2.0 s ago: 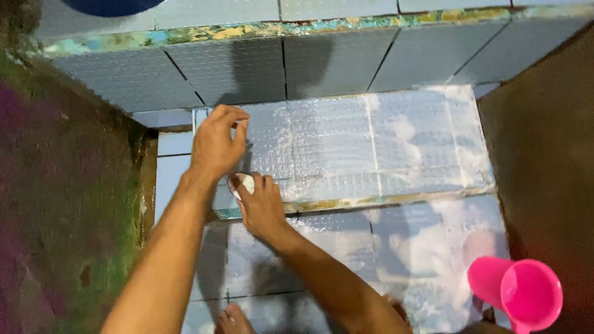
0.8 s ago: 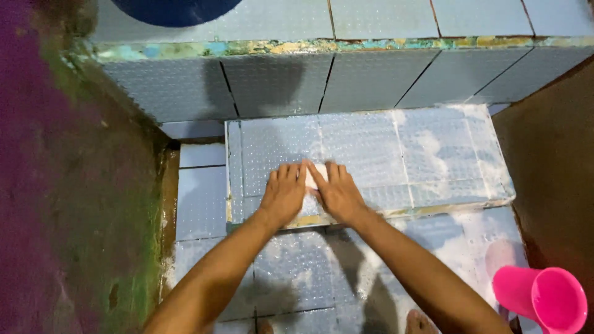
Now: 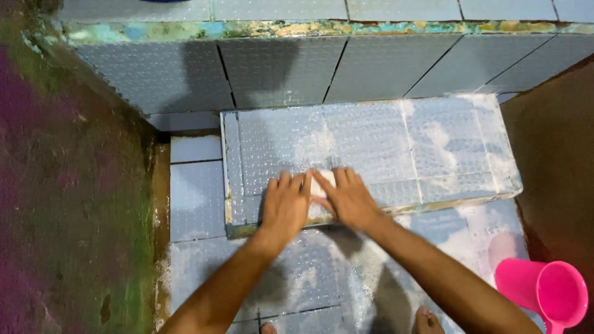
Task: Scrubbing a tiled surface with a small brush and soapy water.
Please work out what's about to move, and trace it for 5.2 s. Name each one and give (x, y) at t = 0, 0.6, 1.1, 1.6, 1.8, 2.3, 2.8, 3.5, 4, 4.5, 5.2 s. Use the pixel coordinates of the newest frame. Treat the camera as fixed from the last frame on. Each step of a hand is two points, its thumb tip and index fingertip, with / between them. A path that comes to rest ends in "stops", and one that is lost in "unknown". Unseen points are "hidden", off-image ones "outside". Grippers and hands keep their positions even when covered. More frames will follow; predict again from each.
small white scrub brush with purple bristles: (320, 184) (312, 184) (291, 127) (297, 204) (288, 165) (295, 193) (281, 148) (264, 153) (259, 197) (232, 154) (228, 151)
left hand: (313, 201)/(310, 178) (303, 199)/(296, 182) (279, 141)/(275, 124) (278, 216)/(282, 206) (275, 171)/(269, 175) (287, 202)/(276, 207) (275, 159)/(267, 147) (255, 166)/(250, 158) (247, 206)/(243, 202) (224, 166)/(220, 159) (212, 158)/(211, 150)
right hand: (315, 200)/(313, 171) (310, 200)/(303, 175) (284, 141)/(283, 115) (296, 219)/(288, 196) (284, 181)/(278, 155) (294, 212)/(286, 179) (279, 162)/(278, 131) (262, 167)/(261, 137) (264, 216)/(251, 188) (235, 172)/(230, 139) (228, 166)/(228, 134)

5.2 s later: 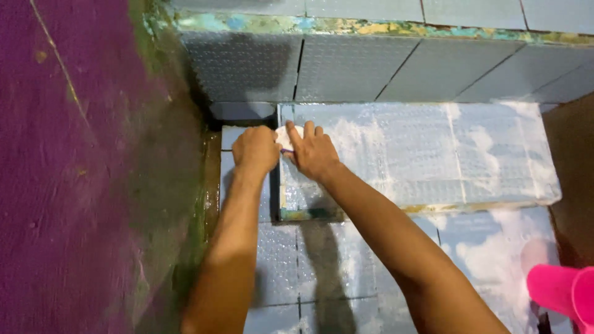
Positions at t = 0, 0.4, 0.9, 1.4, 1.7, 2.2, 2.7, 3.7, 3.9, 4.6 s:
small white scrub brush with purple bristles: (289, 138) (310, 200) (295, 195) (367, 190) (291, 194) (431, 188) (411, 179) (450, 191) (436, 211) (449, 220)
left hand: (276, 144)/(273, 136) (305, 201)/(294, 182) (282, 197)/(271, 188) (355, 189)/(349, 178) (282, 204)/(273, 197) (422, 185)/(417, 179) (404, 180)/(400, 172) (443, 190)/(438, 187) (426, 210)/(423, 201) (436, 224)/(431, 214)
right hand: (287, 153)/(289, 123) (314, 216)/(308, 184) (294, 213)/(289, 179) (361, 207)/(363, 175) (290, 209)/(285, 179) (417, 201)/(434, 173) (403, 195)/(413, 165) (431, 202)/(451, 176) (426, 222)/(437, 198) (449, 226)/(445, 208)

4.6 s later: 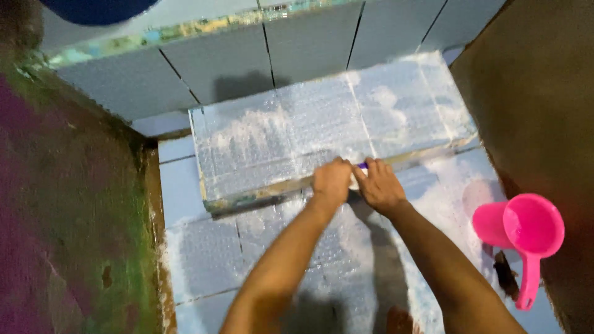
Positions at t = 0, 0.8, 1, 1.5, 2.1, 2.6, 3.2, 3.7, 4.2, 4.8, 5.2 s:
small white scrub brush with purple bristles: (358, 174) (377, 167) (366, 169) (225, 201) (306, 185) (225, 202) (278, 189) (233, 199) (250, 197) (220, 198) (220, 197)
left hand: (349, 181)/(344, 173) (367, 174)/(362, 168) (354, 172)/(351, 169) (210, 208)/(209, 208) (291, 190)/(290, 187) (215, 205)/(211, 206) (267, 197)/(266, 196) (228, 204)/(225, 202) (237, 201)/(236, 201) (212, 206)/(206, 202) (212, 203)/(204, 200)
right hand: (359, 180)/(352, 164) (379, 170)/(372, 158) (367, 175)/(360, 159) (229, 204)/(217, 193) (308, 191)/(294, 180) (235, 204)/(219, 194) (281, 194)/(266, 186) (245, 200)/(233, 188) (259, 199)/(249, 187) (234, 199)/(224, 183) (230, 197)/(219, 182)

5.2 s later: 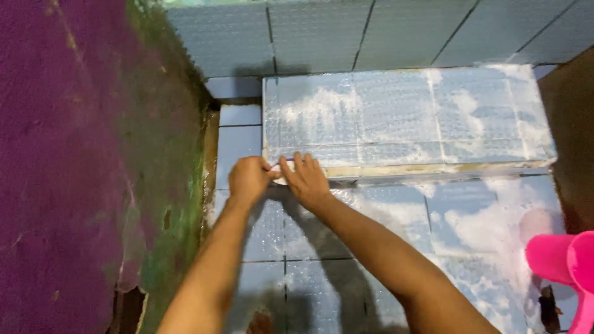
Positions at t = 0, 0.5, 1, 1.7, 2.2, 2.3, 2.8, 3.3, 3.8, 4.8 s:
small white scrub brush with purple bristles: (283, 173) (352, 172) (278, 177) (312, 181) (319, 180) (351, 180) (336, 177) (341, 176) (489, 159) (511, 164)
left hand: (277, 176)/(270, 172) (342, 174)/(336, 169) (272, 182)/(265, 178) (304, 187)/(294, 188) (313, 187)/(302, 187) (345, 186)/(333, 184) (335, 184)/(325, 181) (335, 182)/(326, 179) (381, 180)/(376, 173) (389, 175)/(386, 172)
right hand: (291, 175)/(283, 158) (356, 177)/(352, 158) (283, 181)/(277, 165) (312, 189)/(307, 176) (318, 187)/(313, 171) (354, 186)/(345, 171) (342, 182)/(335, 169) (340, 186)/(334, 169) (468, 156)/(507, 156) (497, 154)/(519, 176)

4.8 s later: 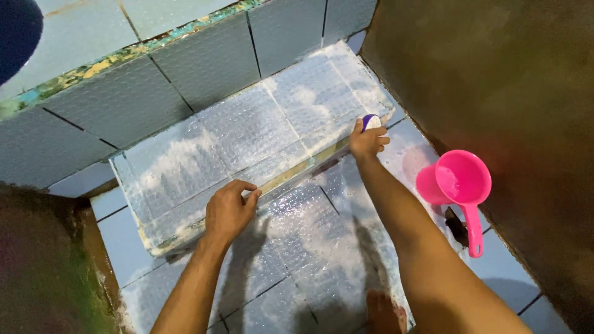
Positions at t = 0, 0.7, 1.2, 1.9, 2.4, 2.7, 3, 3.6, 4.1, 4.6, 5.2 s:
small white scrub brush with purple bristles: (371, 123) (289, 134) (201, 181) (215, 137) (129, 169) (170, 134) (245, 96) (215, 108) (280, 63) (232, 98) (306, 53)
left hand: (257, 194)/(255, 191) (184, 196)/(186, 191) (135, 213)/(142, 204) (154, 187)/(156, 180) (109, 180)/(109, 175) (120, 168)/(123, 166) (146, 146)/(150, 143) (175, 139)/(178, 136) (175, 122)/(179, 122) (196, 111)/(199, 108) (183, 118)/(187, 116)
right hand: (357, 121)/(383, 130) (279, 143)/(301, 124) (194, 197)/(199, 169) (209, 153)/(218, 129) (135, 177)/(123, 165) (177, 147)/(170, 135) (249, 107)/(243, 92) (222, 107)/(210, 99) (282, 74)/(270, 53) (239, 111)/(222, 88) (292, 83)/(279, 65)

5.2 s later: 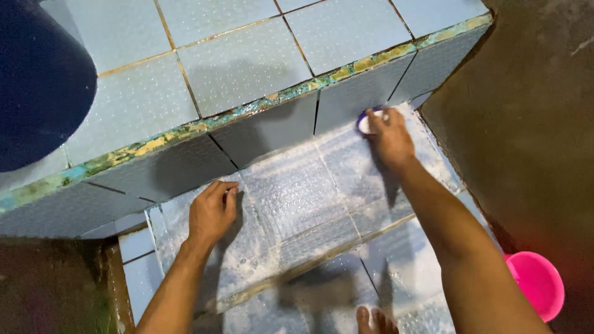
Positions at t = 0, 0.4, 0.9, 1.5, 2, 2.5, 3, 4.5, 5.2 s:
small white scrub brush with purple bristles: (372, 122) (232, 181) (257, 169) (209, 188) (152, 212) (191, 197) (265, 172) (268, 172) (247, 173)
left hand: (233, 191)/(237, 188) (209, 194)/(212, 191) (131, 234)/(136, 229) (123, 238)/(128, 234) (115, 238)/(120, 233) (112, 242)/(118, 237) (116, 239)/(122, 234) (121, 240)/(127, 234) (117, 253)/(123, 249)
right hand: (350, 150)/(339, 130) (239, 189)/(225, 169) (264, 181)/(252, 159) (223, 200)/(203, 188) (159, 224)/(140, 215) (184, 212)/(183, 193) (256, 185)/(265, 167) (249, 192)/(258, 174) (237, 188)/(246, 168)

